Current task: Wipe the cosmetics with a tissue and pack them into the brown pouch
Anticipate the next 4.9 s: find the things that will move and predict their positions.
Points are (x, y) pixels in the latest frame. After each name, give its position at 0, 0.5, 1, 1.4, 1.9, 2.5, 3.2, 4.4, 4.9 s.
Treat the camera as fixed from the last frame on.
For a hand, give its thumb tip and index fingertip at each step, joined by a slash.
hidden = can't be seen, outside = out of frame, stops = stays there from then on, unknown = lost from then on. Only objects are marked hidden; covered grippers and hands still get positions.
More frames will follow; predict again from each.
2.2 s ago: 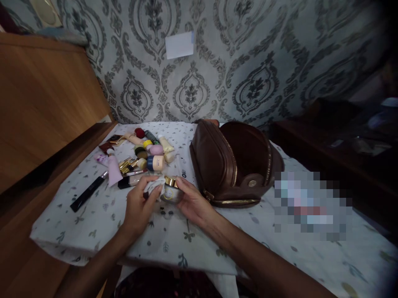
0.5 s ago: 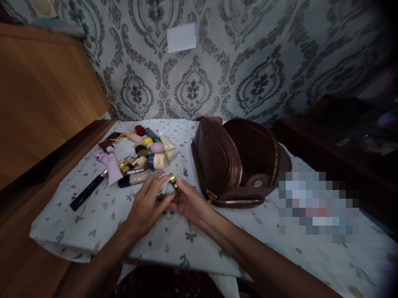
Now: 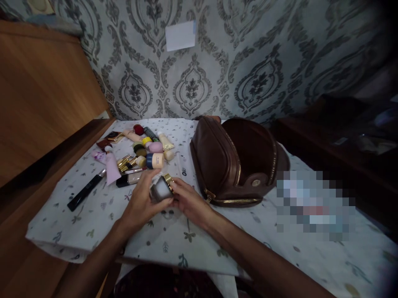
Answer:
frosted glass jar with gold lid: (162, 188) (162, 193) (164, 191) (167, 187) (170, 182) (173, 178) (174, 192) (170, 188) (171, 187)
white tissue: (154, 182) (156, 181) (155, 183) (160, 191) (163, 199) (163, 196) (150, 192) (150, 192) (158, 194)
left hand: (168, 195)/(161, 171) (154, 182)/(162, 173) (156, 184)/(161, 178) (154, 193)/(168, 183) (154, 199)/(172, 193) (153, 199)/(170, 194) (152, 191)/(158, 185) (146, 189)/(159, 180) (148, 195)/(166, 185)
right hand: (170, 182)/(164, 182) (165, 188)/(164, 187) (165, 187)/(167, 188) (168, 184)/(169, 185) (176, 176)/(174, 179) (181, 170)/(178, 178) (175, 174)/(176, 183) (176, 172)/(172, 182) (175, 173)/(170, 183)

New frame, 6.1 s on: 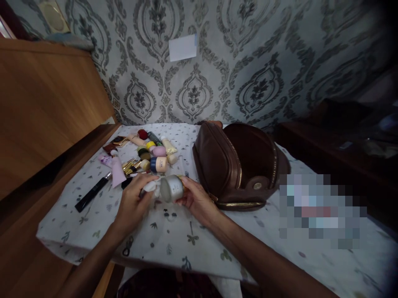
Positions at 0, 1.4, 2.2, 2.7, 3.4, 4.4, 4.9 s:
frosted glass jar with gold lid: (172, 189) (274, 123) hidden hidden hidden hidden hidden
white tissue: (151, 188) (162, 191) (158, 191) (159, 192) (160, 191) hidden hidden
left hand: (154, 187)/(159, 179) (169, 184)/(166, 177) (164, 189)/(163, 185) (165, 190)/(163, 185) (167, 188)/(166, 185) unknown
right hand: (180, 177)/(173, 181) (269, 134)/(279, 109) (229, 169)/(228, 162) (232, 167)/(230, 159) (248, 183)/(240, 198) (174, 198)/(177, 207) (172, 204)/(176, 212)

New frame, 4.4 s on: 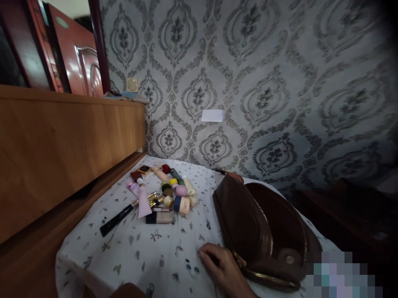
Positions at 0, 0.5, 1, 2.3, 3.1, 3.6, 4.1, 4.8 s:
white tissue: hidden hidden (195, 234) (192, 223) (184, 237) (191, 229) (191, 237) (185, 231)
small pink jar with yellow lid: (174, 183) (174, 183) (174, 183) (196, 221) (188, 243) (197, 234) (199, 235) (192, 241)

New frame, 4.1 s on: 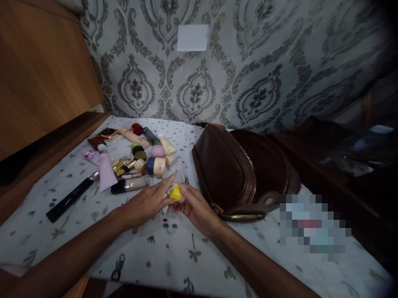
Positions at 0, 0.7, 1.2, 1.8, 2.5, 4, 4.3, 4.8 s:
white tissue: (167, 199) (158, 196) (169, 186) (169, 189) (164, 191) (160, 194) stops
small pink jar with yellow lid: (177, 193) (169, 201) (176, 197) (176, 196) (179, 192) (181, 187) stops
left hand: (173, 199)/(178, 177) (163, 182)/(162, 181) (166, 192)/(178, 183) (163, 189)/(176, 185) (168, 187)/(171, 188) (168, 184)/(165, 182) (169, 188)/(166, 184) (169, 190)/(165, 188)
right hand: (180, 186)/(173, 192) (166, 216)/(167, 195) (172, 203)/(172, 191) (175, 198)/(174, 189) (177, 196)/(177, 181) (181, 192)/(184, 183) (180, 188)/(185, 183) (183, 187)/(185, 182)

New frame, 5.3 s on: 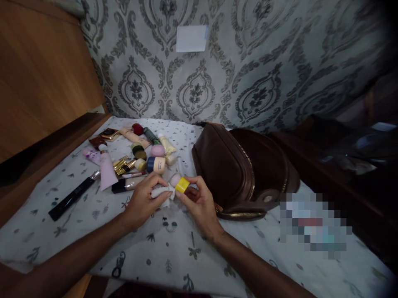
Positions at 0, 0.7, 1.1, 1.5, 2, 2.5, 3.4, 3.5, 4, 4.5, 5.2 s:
white tissue: (162, 195) (153, 194) (152, 204) (155, 202) (155, 193) (160, 195) (165, 195) (166, 196) (167, 200) (160, 191) (159, 195)
small pink jar with yellow lid: (180, 184) (166, 198) (175, 186) (180, 182) (176, 185) (182, 189) (183, 185) (183, 186) (175, 195) (171, 200) (176, 189)
left hand: (169, 189)/(167, 189) (165, 182)/(162, 183) (171, 185)/(165, 188) (171, 187)/(162, 188) (166, 185)/(161, 183) (166, 186)/(165, 185) (167, 190)/(173, 190) (167, 191)/(175, 191) (172, 199)/(181, 197) (166, 183)/(168, 184) (166, 189)/(171, 186)
right hand: (175, 192)/(183, 182) (170, 208)/(164, 198) (174, 197)/(180, 182) (177, 192)/(186, 179) (175, 194)/(182, 177) (173, 197)/(182, 188) (176, 192)/(173, 183) (177, 193)/(174, 184) (177, 205)/(168, 186) (170, 210)/(170, 192) (172, 198)/(179, 179)

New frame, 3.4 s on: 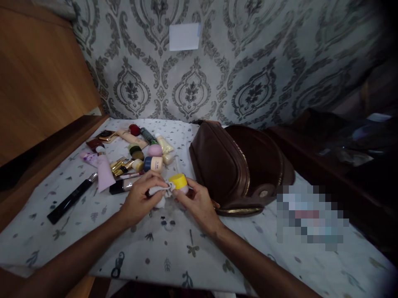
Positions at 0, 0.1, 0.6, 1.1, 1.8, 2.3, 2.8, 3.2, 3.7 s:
white tissue: (161, 194) (162, 195) (164, 198) (156, 190) (155, 195) (152, 195) (154, 189) (160, 194) (154, 190)
small pink jar with yellow lid: (179, 184) (179, 184) (172, 194) (168, 199) (173, 187) (167, 192) (172, 185) (174, 185) (170, 193)
left hand: (163, 188)/(169, 188) (163, 190)/(171, 189) (168, 197)/(177, 195) (162, 182)/(164, 183) (162, 188)/(168, 185) (158, 184)/(157, 185) (163, 184)/(158, 173) (166, 192)/(169, 190) (161, 185)/(163, 182)
right hand: (172, 190)/(170, 181) (173, 192)/(170, 182) (174, 204)/(165, 185) (168, 209)/(167, 191) (168, 197)/(175, 178) (166, 204)/(168, 189) (173, 192)/(175, 180) (169, 193)/(172, 181) (167, 204)/(167, 180)

